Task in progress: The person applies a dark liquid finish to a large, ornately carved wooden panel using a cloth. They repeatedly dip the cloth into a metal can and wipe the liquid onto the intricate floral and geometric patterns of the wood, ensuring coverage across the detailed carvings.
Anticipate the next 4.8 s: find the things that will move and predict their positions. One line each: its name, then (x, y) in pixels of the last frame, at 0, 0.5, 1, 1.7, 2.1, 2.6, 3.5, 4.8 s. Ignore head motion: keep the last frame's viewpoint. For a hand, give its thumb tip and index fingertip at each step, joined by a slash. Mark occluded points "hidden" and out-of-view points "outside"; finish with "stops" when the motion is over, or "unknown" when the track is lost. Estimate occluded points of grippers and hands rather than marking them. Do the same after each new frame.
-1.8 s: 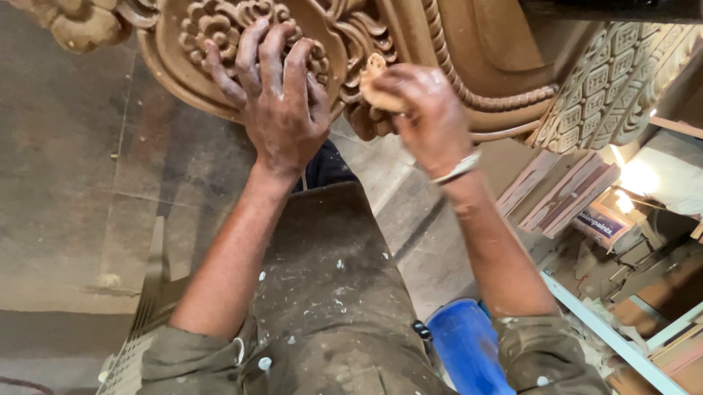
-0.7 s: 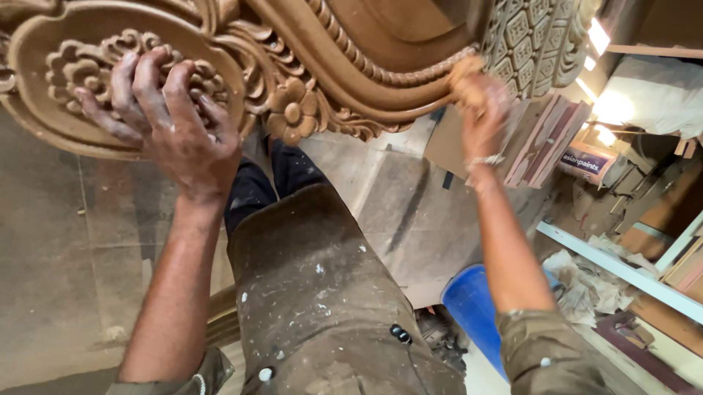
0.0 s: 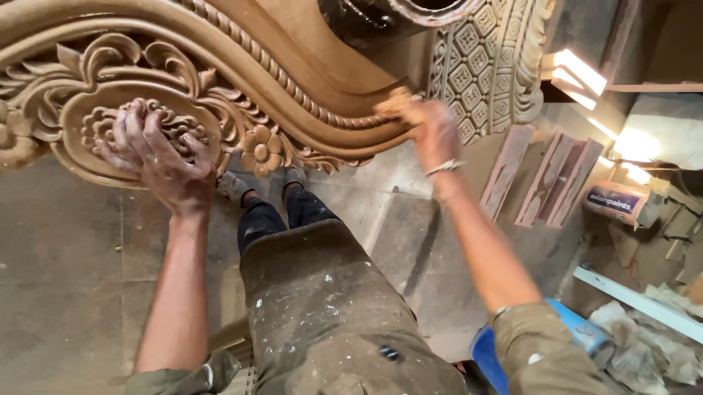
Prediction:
orange-stained cloth rag: (400, 106) (294, 101) (365, 69) (157, 158) (229, 152) (403, 115) (561, 238) (511, 243)
left hand: (185, 126)/(162, 110) (200, 142)/(166, 117) (191, 199)/(168, 180) (160, 185)/(144, 162) (166, 172)/(191, 159) (165, 120)/(193, 117) (481, 169)/(455, 171) (542, 217)/(539, 211)
right hand: (426, 121)/(415, 103) (308, 128)/(293, 100) (369, 78)/(365, 65) (194, 174)/(166, 122) (278, 142)/(265, 125) (572, 111)/(562, 107) outside (582, 237)/(568, 230)

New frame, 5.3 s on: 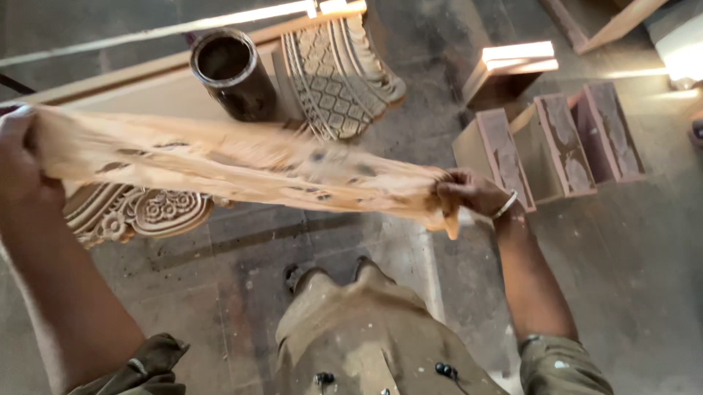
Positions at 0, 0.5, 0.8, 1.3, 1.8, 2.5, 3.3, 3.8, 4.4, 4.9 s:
orange-stained cloth rag: (253, 165) (276, 167) (293, 166) (314, 186) (351, 211) (394, 259) (369, 233) (376, 243) (360, 235) (362, 231)
left hand: (28, 116)/(38, 118) (82, 145)/(85, 144) (42, 145)/(47, 140) (173, 188)/(175, 183) (282, 227)/(294, 233) (366, 237)/(376, 232) (334, 234)/(347, 239) (356, 228)/(363, 228) (351, 230)/(353, 226) (350, 228)/(354, 228)
right hand: (440, 186)/(428, 187) (439, 124)/(424, 121) (484, 82)/(467, 80) (404, 151)/(397, 140) (356, 206)/(349, 173) (435, 254)/(417, 249) (376, 214)/(365, 213) (386, 221)/(366, 220) (373, 227)/(357, 225) (375, 222)/(384, 198)

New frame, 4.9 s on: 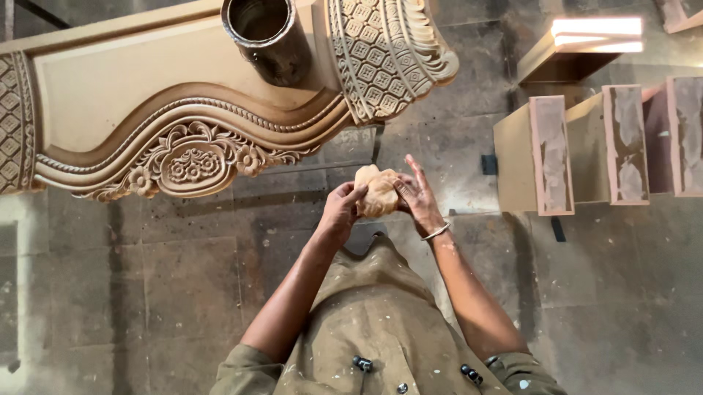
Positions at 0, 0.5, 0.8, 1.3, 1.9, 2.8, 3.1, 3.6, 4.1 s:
orange-stained cloth rag: (378, 190) (385, 190) (386, 186) (389, 167) (352, 113) (350, 60) (349, 44) (358, 22) (349, 1)
dark-stained open metal can: (267, 36) (267, 36) (267, 36) (267, 36) (267, 36) outside outside (273, 0) (296, 4)
left hand: (365, 185)/(370, 184) (361, 185)/(355, 177) (373, 180)/(372, 174) (380, 152)/(368, 135) (348, 128)/(342, 123) (323, 57)/(286, 51) (321, 64)/(287, 46) (318, 49)/(283, 50) (307, 56)/(286, 57)
right hand: (395, 183)/(409, 156) (391, 188)/(393, 166) (402, 184)/(382, 176) (401, 157)/(384, 154) (358, 111)/(347, 102) (360, 61)/(362, 59) (352, 31)/(332, 39) (352, 14)/(355, 8) outside

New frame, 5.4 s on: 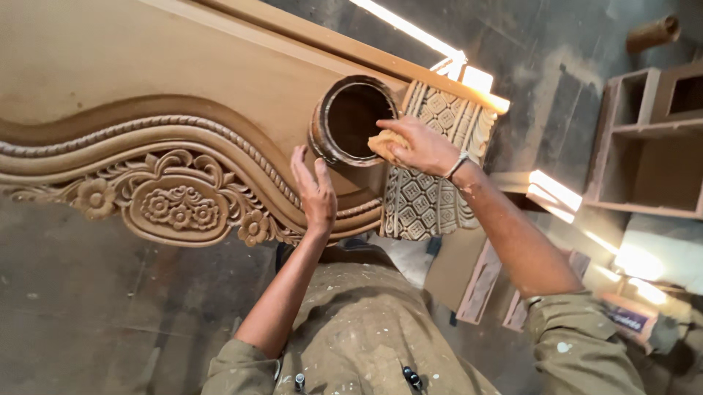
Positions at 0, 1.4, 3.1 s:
orange-stained cloth rag: (388, 145) hidden (425, 225)
left hand: (318, 162)/(302, 146) (390, 197)/(394, 175) (397, 206)/(401, 190)
right hand: (391, 146)/(380, 123) (421, 224)/(406, 210) (436, 235)/(431, 220)

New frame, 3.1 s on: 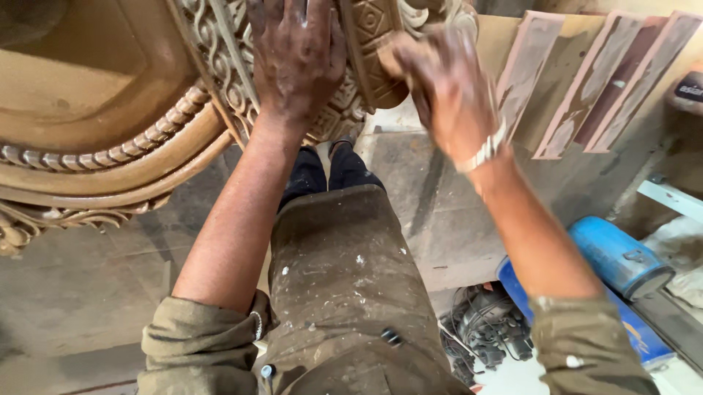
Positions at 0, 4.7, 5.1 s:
orange-stained cloth rag: (393, 57) outside outside
left hand: (327, 25)/outside outside outside
right hand: (418, 71)/(403, 41) outside outside

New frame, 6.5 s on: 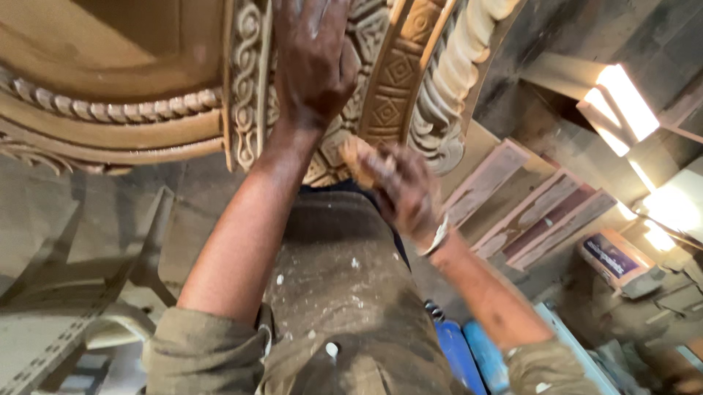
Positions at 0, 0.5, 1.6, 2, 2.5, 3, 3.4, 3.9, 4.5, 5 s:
orange-stained cloth rag: (359, 159) (393, 78) outside outside outside outside hidden outside outside outside
left hand: (338, 30)/outside (334, 36)/outside (397, 35)/outside (408, 50)/(415, 11) (398, 49)/(398, 14) (405, 53)/(407, 14) (428, 52)/(425, 0) (442, 45)/(438, 1) (451, 39)/outside (431, 53)/(433, 12)
right hand: (373, 187)/(365, 157) (408, 106)/(413, 69) unknown

